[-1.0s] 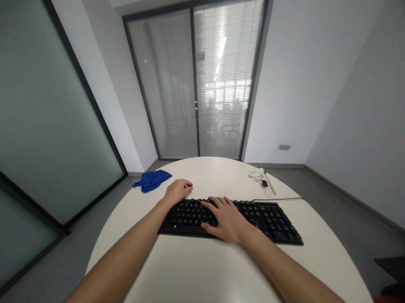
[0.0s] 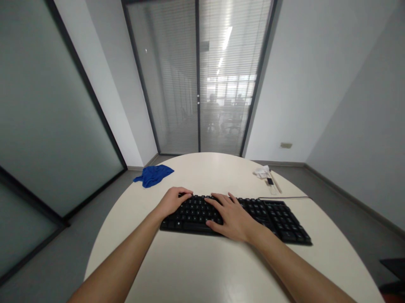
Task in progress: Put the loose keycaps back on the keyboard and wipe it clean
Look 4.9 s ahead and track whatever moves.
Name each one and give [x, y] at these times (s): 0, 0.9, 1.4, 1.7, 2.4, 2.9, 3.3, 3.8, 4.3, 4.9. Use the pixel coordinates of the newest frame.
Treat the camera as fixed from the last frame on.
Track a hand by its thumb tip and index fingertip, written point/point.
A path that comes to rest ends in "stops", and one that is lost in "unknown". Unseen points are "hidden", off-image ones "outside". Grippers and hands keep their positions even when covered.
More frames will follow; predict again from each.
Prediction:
black keyboard: [233, 218] [234, 218] [233, 215] [231, 212] [231, 211] [231, 211] [231, 212] [229, 212] [228, 211] hidden
blue cleaning cloth: [155, 175] [155, 175] [155, 175] [155, 175] [155, 175] [158, 179] [165, 180] [213, 201] [234, 202] [236, 204]
left hand: [192, 194]/[194, 194] [191, 203]/[195, 200] [192, 201]/[194, 192] [193, 199]/[194, 189] [164, 184]/[158, 175] [166, 184]/[157, 185] [160, 184]/[163, 174] [204, 204]/[211, 193] [210, 212]/[211, 193] unknown
right hand: [207, 223]/[205, 200] [208, 223]/[205, 200] [207, 231]/[206, 201] [208, 228]/[207, 199] [213, 222]/[208, 202] [212, 220]/[208, 202] [213, 217]/[208, 201] [213, 211]/[220, 184] [234, 200]/[233, 187] [237, 205]/[234, 202]

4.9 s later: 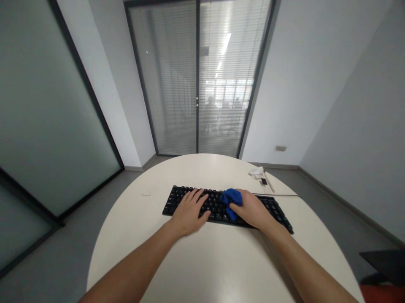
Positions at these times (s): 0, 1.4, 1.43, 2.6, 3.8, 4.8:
blue cleaning cloth: [232, 201] [233, 192] [233, 192] [230, 218] [248, 197] [251, 205]
right hand: [233, 202]/[230, 199] [231, 193]/[226, 182] [231, 193]/[226, 181] [234, 226]/[217, 217] [246, 197]/[242, 188] [250, 207]/[238, 198]

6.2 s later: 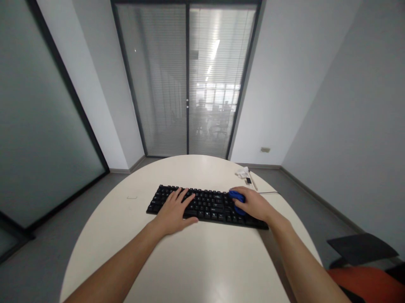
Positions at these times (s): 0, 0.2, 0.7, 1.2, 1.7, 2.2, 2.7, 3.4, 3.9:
blue cleaning cloth: [238, 199] [238, 200] [237, 199] [231, 202] [230, 200] [236, 201] [234, 202] [236, 209] [239, 207]
right hand: [237, 200]/[230, 191] [239, 205]/[231, 196] [236, 202]/[228, 191] [233, 208]/[222, 196] [224, 198]/[221, 190] [233, 202]/[227, 192] [231, 202]/[225, 197] [235, 211]/[227, 207] [235, 204]/[228, 198]

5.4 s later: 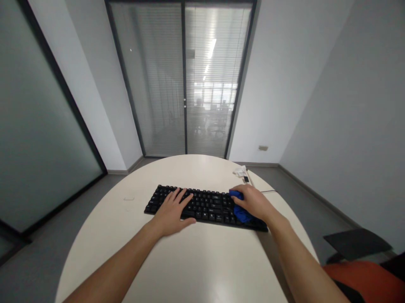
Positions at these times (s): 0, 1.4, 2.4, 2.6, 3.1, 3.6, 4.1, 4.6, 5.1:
black keyboard: [205, 207] hidden [198, 207] [189, 207] [183, 207] [177, 212] [174, 213] stops
blue cleaning cloth: [240, 209] [252, 234] [257, 234] [251, 228] [240, 218] [237, 218] [233, 223] [235, 222] [235, 229]
right hand: [235, 198]/[231, 194] [241, 228]/[229, 225] [245, 228]/[235, 223] [238, 219]/[229, 214] [226, 208]/[219, 200] [224, 205]/[219, 198] [222, 214]/[213, 205] [223, 209]/[215, 201] [223, 220]/[211, 214]

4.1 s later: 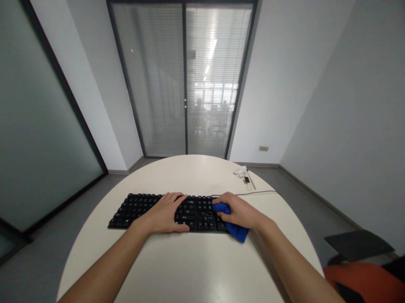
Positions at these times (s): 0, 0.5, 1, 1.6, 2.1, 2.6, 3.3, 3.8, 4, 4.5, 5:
right hand: [221, 215]/[212, 205] [223, 210]/[215, 201] [222, 221]/[211, 214] [218, 210]/[211, 202] [218, 206]/[212, 201] [219, 208]/[213, 203] stops

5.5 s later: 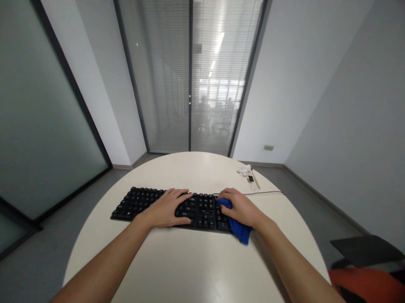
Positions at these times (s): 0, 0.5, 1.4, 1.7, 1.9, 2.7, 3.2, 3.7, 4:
blue cleaning cloth: [235, 222] [238, 227] [239, 228] [240, 231] [240, 231] [241, 237] [251, 245] [243, 227] [244, 231]
right hand: [224, 208]/[217, 204] [226, 213]/[217, 209] [227, 216]/[219, 212] [228, 220]/[220, 217] [228, 220]/[220, 217] [228, 230]/[217, 227] [242, 237]/[227, 233] [231, 213]/[223, 208] [235, 222]/[227, 222]

